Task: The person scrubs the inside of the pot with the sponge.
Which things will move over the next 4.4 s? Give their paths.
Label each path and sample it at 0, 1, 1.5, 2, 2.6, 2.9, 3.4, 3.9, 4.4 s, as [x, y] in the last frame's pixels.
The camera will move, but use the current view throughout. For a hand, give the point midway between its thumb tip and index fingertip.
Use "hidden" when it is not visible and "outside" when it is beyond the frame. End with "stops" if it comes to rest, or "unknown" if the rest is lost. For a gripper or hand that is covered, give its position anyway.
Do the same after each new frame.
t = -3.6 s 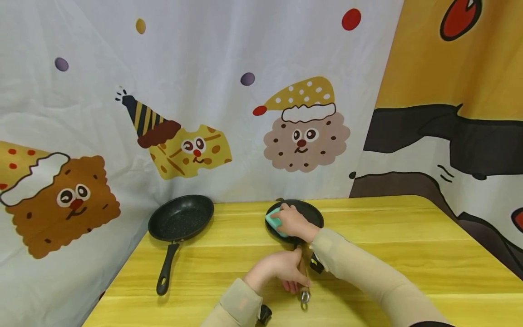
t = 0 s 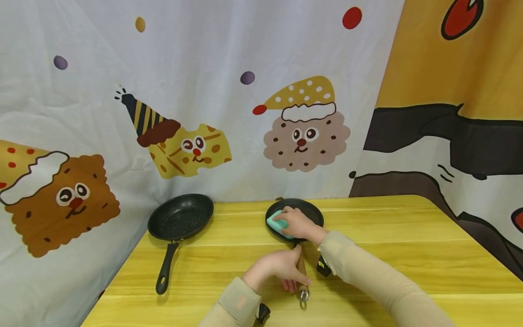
teal sponge: [277, 223] [292, 210] [291, 216] [287, 218] [305, 206] [314, 206] [314, 207] [328, 207] [357, 204]
flat black pan with wooden handle: [295, 223] [294, 223] [293, 222] [294, 223] [295, 223] [295, 222] [295, 222] [309, 222] [334, 221]
left hand: [306, 263] [306, 263] [307, 263] [306, 263] [306, 263] [306, 263] [307, 263] [323, 265] [351, 267]
right hand: [277, 228] [292, 212] [291, 219] [287, 220] [303, 203] [316, 199] [317, 200] [333, 199] [363, 198]

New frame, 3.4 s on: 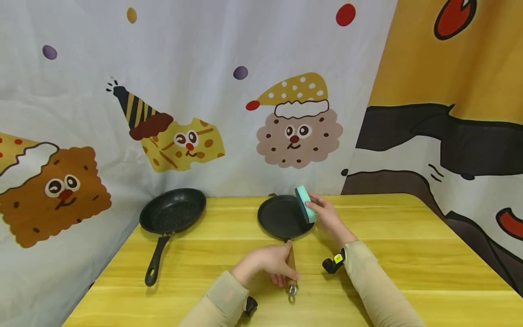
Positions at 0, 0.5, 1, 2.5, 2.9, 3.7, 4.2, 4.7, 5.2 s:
teal sponge: [306, 203] [320, 204] [348, 202] [368, 198] [369, 196] [343, 180] [293, 183] [241, 187] [219, 194]
flat black pan with wooden handle: [286, 218] [298, 218] [323, 218] [339, 214] stops
left hand: [296, 258] [312, 260] [339, 263] [364, 253] [365, 249] [281, 235] [186, 218] [156, 233] [161, 244]
right hand: [309, 197] [324, 196] [354, 196] [377, 192] [378, 189] [348, 172] [295, 175] [241, 180] [217, 190]

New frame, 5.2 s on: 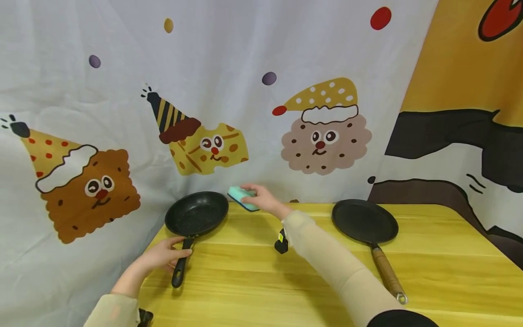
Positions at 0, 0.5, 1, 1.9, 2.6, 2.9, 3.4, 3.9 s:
teal sponge: [243, 198] [221, 210] [219, 216] [251, 232] [284, 235] [296, 233] [298, 231] [295, 223]
black frying pan with black handle: [196, 216] [197, 216] [203, 218] [237, 222] [269, 224] [281, 223] [286, 224] [286, 222]
left hand: [187, 246] [189, 248] [196, 252] [227, 259] [268, 264] [281, 265] [295, 269] [296, 267]
right hand: [241, 194] [220, 210] [220, 218] [252, 231] [285, 233] [296, 233] [300, 230] [295, 227]

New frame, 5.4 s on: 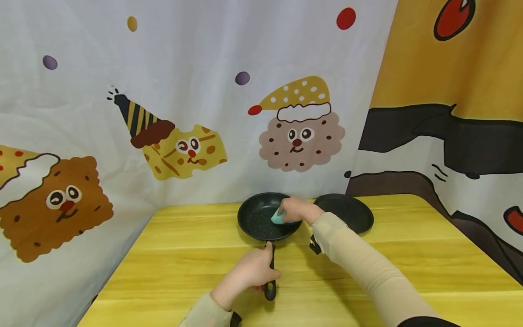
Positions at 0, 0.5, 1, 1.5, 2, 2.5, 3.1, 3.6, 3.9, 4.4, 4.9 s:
teal sponge: [279, 216] [280, 220] [284, 224] [284, 229] [284, 232] [282, 234] [282, 233] [279, 232] [278, 232] [275, 232] [267, 230]
right hand: [280, 220] [282, 222] [283, 226] [284, 230] [287, 233] [283, 233] [279, 239] [272, 237] [271, 235] [267, 234] [257, 229]

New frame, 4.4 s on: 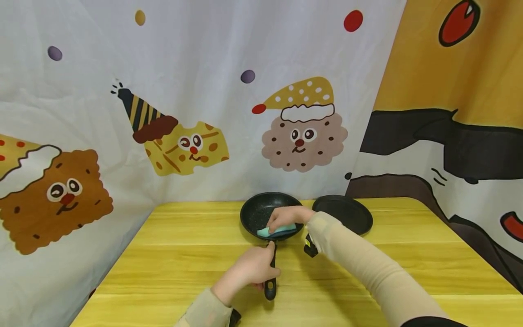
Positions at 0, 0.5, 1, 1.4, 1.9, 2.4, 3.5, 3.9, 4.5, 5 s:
teal sponge: [276, 232] [268, 229] [259, 225] [254, 222] [252, 217] [253, 215] [251, 211] [256, 209] [263, 202] [274, 202]
right hand: [268, 233] [258, 227] [256, 223] [246, 216] [245, 214] [246, 212] [253, 213] [256, 214] [267, 208] [281, 211]

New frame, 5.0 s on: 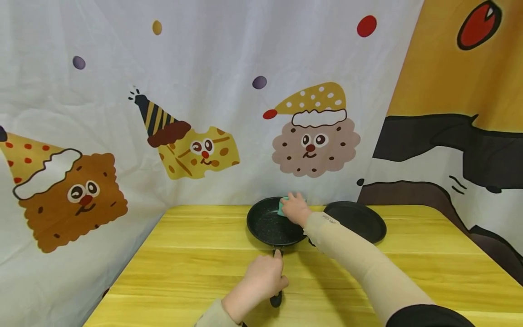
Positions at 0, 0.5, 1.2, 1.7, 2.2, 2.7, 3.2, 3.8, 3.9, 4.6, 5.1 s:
teal sponge: [284, 207] [284, 208] [286, 207] [292, 214] [295, 220] [302, 229] [302, 234] [294, 238] [294, 238] [280, 237] [272, 233]
right hand: [291, 216] [289, 214] [294, 216] [297, 220] [299, 225] [303, 232] [303, 237] [291, 243] [290, 242] [274, 242] [265, 235]

